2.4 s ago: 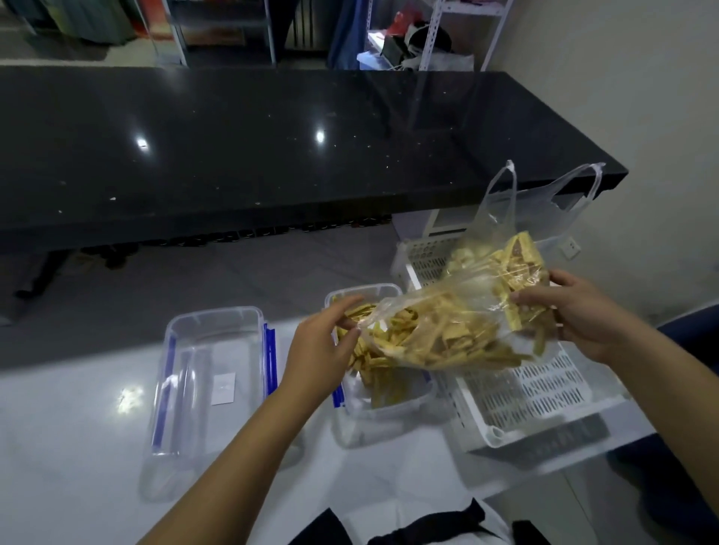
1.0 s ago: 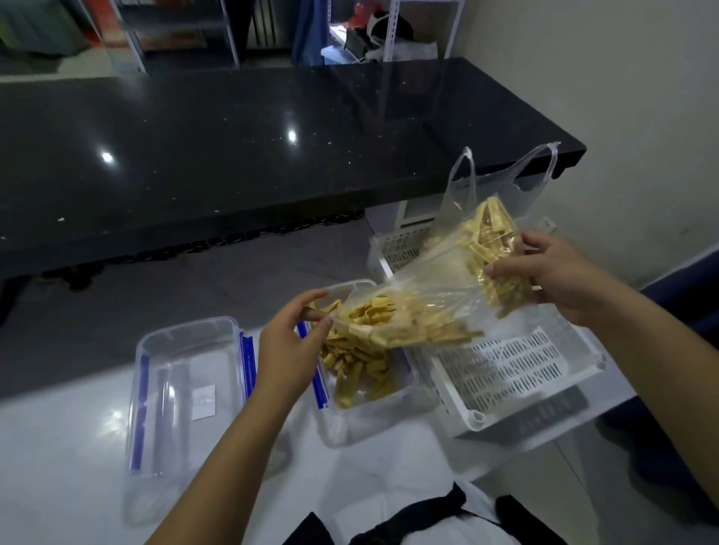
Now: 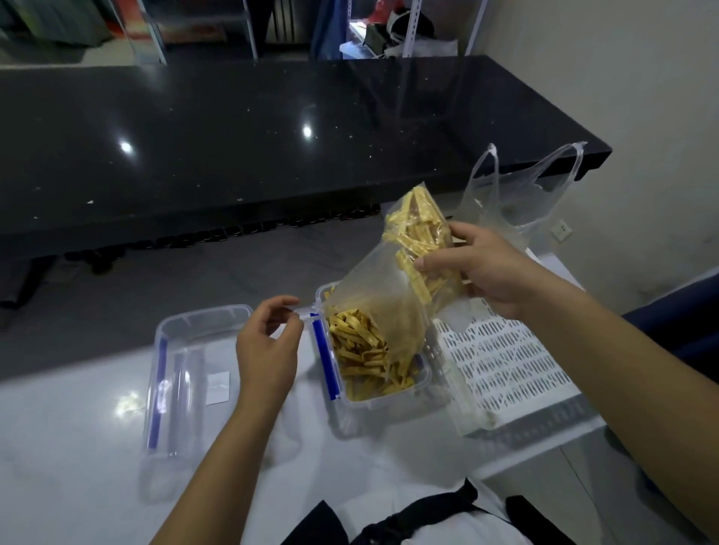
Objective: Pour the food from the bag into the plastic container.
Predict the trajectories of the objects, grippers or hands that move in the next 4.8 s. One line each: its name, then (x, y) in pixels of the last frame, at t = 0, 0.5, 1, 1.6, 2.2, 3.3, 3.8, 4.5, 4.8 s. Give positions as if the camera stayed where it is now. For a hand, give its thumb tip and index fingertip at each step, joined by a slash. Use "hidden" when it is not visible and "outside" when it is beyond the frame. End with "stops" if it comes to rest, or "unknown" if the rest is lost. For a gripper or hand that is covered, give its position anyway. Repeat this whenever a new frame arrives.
clear plastic bag for yellow sticks: (393, 275) (359, 317) (386, 318) (358, 382) (343, 399) (344, 400) (333, 377) (333, 360) (337, 365)
clear container with blue clips: (371, 354) (371, 354) (376, 355) (357, 422) (351, 422) stops
left hand: (295, 318)/(299, 302) (315, 332)/(326, 318) (355, 287)/(359, 265) (315, 403)/(306, 398) (310, 467)/(305, 461) (258, 345)/(269, 349) (269, 352)/(254, 325) (274, 343)/(293, 335) (285, 373)/(299, 364)
right hand: (413, 269)/(412, 241) (366, 319)/(379, 278) (395, 390)/(413, 347) (390, 406)/(407, 327) (386, 372)/(380, 373) (389, 409)/(363, 330) (376, 334)/(354, 342) (366, 358)/(355, 336) (385, 358)/(367, 360)

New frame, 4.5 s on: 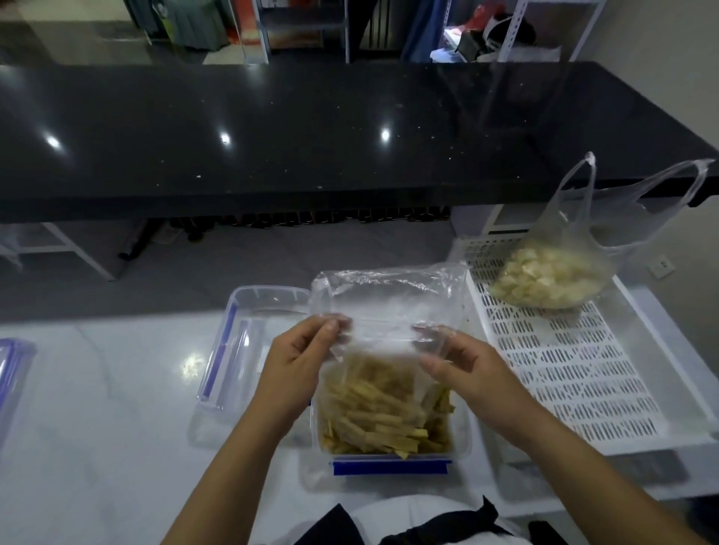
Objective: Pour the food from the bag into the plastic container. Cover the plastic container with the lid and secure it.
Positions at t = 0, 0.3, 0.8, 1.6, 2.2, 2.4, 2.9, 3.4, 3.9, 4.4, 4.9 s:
clear plastic bag for yellow sticks: (385, 348) (388, 355) (395, 317) (403, 299) (411, 295) (432, 293) (611, 396) (628, 407) (578, 390) (573, 381) (564, 379)
left hand: (331, 323)/(350, 319) (336, 354)/(351, 348) (324, 304)/(347, 294) (326, 283)/(351, 275) (336, 278)/(352, 263) (356, 288)/(365, 254) (523, 367)/(540, 308) (583, 378)/(591, 334) (584, 407)/(560, 356) (581, 408)/(558, 352) (479, 368)/(480, 321)
right hand: (417, 353)/(409, 331) (435, 359)/(417, 357) (465, 318)/(443, 310) (484, 301)/(459, 288) (501, 298)/(484, 282) (497, 296)/(488, 289) (662, 342)/(660, 351) (652, 373)/(648, 342) (564, 383)/(566, 340) (562, 379)/(563, 337) (548, 382)/(526, 340)

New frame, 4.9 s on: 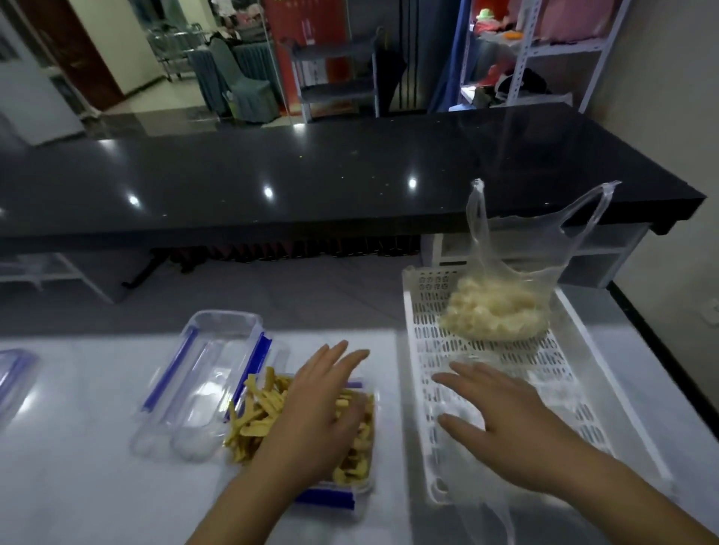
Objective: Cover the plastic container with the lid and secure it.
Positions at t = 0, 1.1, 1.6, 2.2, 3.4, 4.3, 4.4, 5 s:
clear container with blue clips: (309, 438) (309, 438) (309, 438) (309, 438) (309, 438) (306, 447) (295, 445) (272, 444)
clear container with blue clips: (208, 376) (208, 376) (208, 376) (208, 376) (196, 353) (187, 350) stops
clear lid with blue rim: (11, 380) (11, 380) (4, 389) (254, 379) (338, 426) (334, 428) (317, 425) (301, 428)
left hand: (371, 390)/(375, 342) outside outside (140, 409)/(159, 345) (195, 384)/(169, 346) (221, 448)/(235, 433) (209, 445)/(224, 431) (187, 438)/(200, 426)
right hand: (442, 410)/(435, 367) (32, 491)/(41, 446) outside/(15, 437) (213, 375)/(232, 340) (253, 490)/(259, 368) (263, 497)/(251, 386) (240, 494)/(234, 385) (221, 494)/(215, 388)

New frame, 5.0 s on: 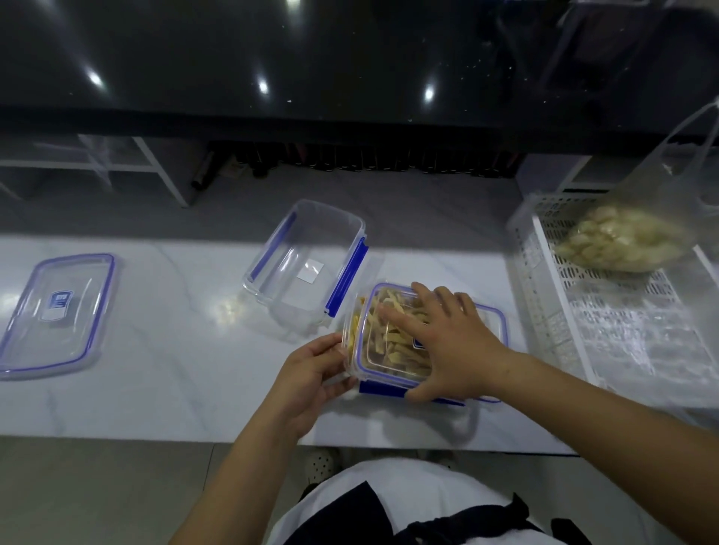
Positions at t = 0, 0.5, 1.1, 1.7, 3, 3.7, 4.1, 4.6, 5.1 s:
clear container with blue clips: (410, 354) (406, 351) (405, 347) (407, 350) (413, 348) (434, 350) (427, 335) stops
clear lid with blue rim: (430, 342) (421, 341) (457, 352) (416, 333) (421, 332) (440, 336) (431, 325) stops
left hand: (348, 347)/(358, 337) (340, 348)/(349, 336) (339, 351)/(348, 338) (346, 357)/(351, 339) (358, 330)/(359, 319) (399, 283)/(401, 278) (409, 270)/(390, 248) (418, 341)/(390, 304) (399, 333)/(370, 306)
right hand: (402, 396)/(381, 303) (394, 394)/(375, 303) (428, 410)/(406, 315) (389, 383)/(371, 293) (383, 366)/(376, 294) (422, 324)/(447, 283) (456, 323)/(460, 292) (454, 335)/(468, 299) (435, 338)/(438, 294)

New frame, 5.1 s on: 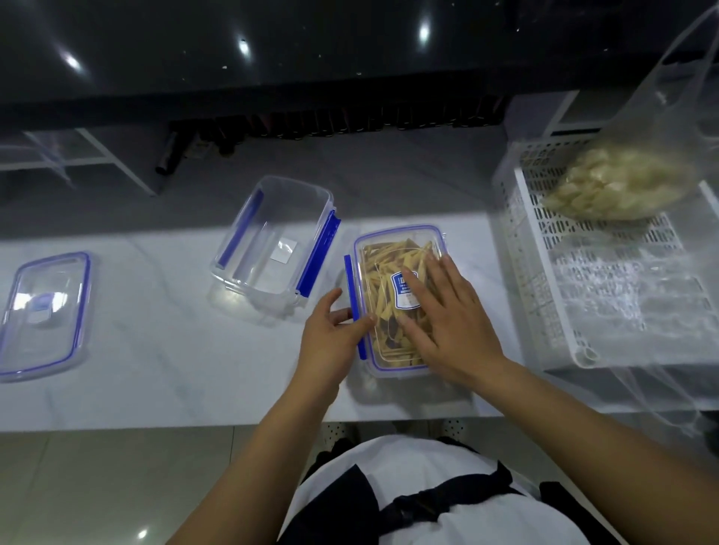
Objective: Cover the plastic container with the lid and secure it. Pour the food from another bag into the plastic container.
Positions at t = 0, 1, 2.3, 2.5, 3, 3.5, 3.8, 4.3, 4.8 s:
clear container with blue clips: (404, 306) (414, 300) (442, 264) (442, 263) (447, 268) stops
clear container with blue clips: (277, 242) (277, 242) (288, 246) (295, 260) (302, 285) stops
clear lid with blue rim: (406, 297) (413, 293) (444, 255) stops
plastic bag of pale food chunks: (629, 166) (629, 166) (629, 166) (629, 166) (629, 166) (629, 166) (626, 173) (628, 121) (598, 115)
left hand: (368, 310)/(341, 284) (453, 341)/(432, 267) (246, 273)/(246, 227) (261, 295)/(260, 256) (319, 273)/(310, 224) (690, 62)/outside outside outside outside
right hand: (403, 313)/(408, 265) (444, 297)/(448, 288) (416, 322)/(419, 257) (413, 322)/(419, 258) (457, 277)/(476, 223) outside outside outside outside

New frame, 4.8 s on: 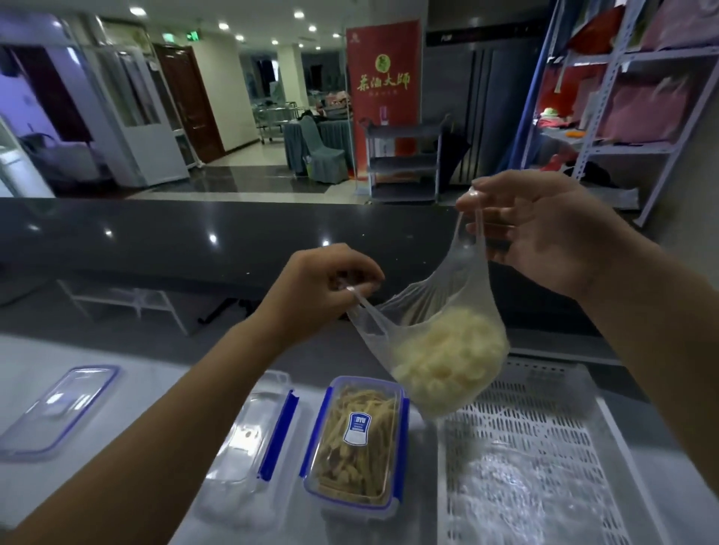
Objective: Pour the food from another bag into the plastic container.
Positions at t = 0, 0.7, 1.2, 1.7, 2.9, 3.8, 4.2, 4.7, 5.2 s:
plastic bag of pale food chunks: (440, 343) (340, 439) (345, 388) (291, 352) (340, 445) (318, 429) (312, 430) (309, 437) (308, 435)
left hand: (368, 285)/(378, 272) (354, 294)/(354, 233) (304, 249)/(308, 223) (247, 176)/(252, 141) (209, 382)/(207, 379) (190, 379)/(190, 375) (188, 382)/(183, 376) (192, 388)/(188, 384) (191, 386)/(188, 380)
right hand: (474, 187)/(463, 192) (326, 265)/(325, 294) (361, 278)/(344, 264) (292, 386)/(271, 373) (284, 426)/(312, 411) (269, 403)/(302, 388) (278, 404)/(301, 390) (284, 409)/(299, 399) (299, 410)/(304, 379)

